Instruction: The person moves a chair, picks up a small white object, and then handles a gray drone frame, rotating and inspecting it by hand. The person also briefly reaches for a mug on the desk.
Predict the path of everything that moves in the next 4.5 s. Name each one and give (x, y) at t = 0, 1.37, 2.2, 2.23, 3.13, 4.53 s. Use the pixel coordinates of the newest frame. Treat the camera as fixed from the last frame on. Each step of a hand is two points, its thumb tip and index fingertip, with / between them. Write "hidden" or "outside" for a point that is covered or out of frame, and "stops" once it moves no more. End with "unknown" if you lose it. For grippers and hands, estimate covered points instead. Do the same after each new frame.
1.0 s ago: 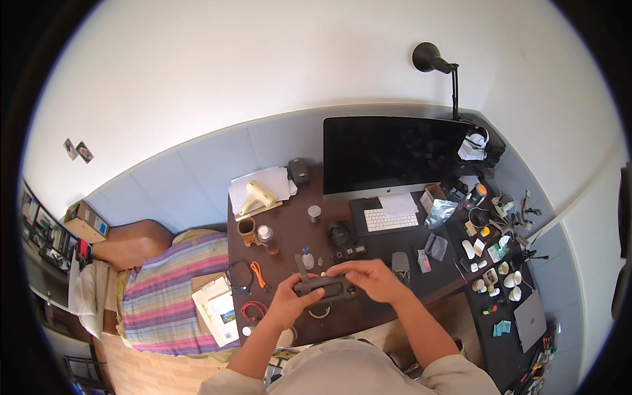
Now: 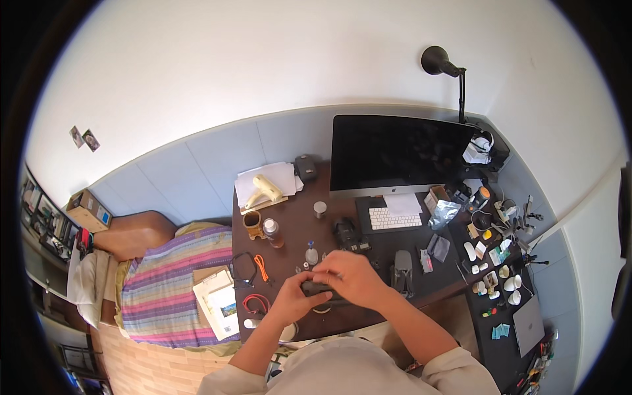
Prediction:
gray drone remote controller: (324, 289) (335, 307) (355, 310) (355, 310) (323, 310) (249, 372)
folded gray drone: (402, 274) (402, 274) (402, 274) (402, 274) (402, 271) (350, 308)
left hand: (329, 296)/(324, 283) (326, 303)/(322, 298) (358, 316)/(344, 295) (358, 316)/(344, 294) (307, 304)/(308, 291) (239, 374)/(244, 350)
right hand: (319, 284)/(317, 273) (352, 332)/(360, 283) (360, 329)/(362, 307) (360, 329)/(361, 306) (392, 280)/(407, 270) (339, 322)/(356, 293)

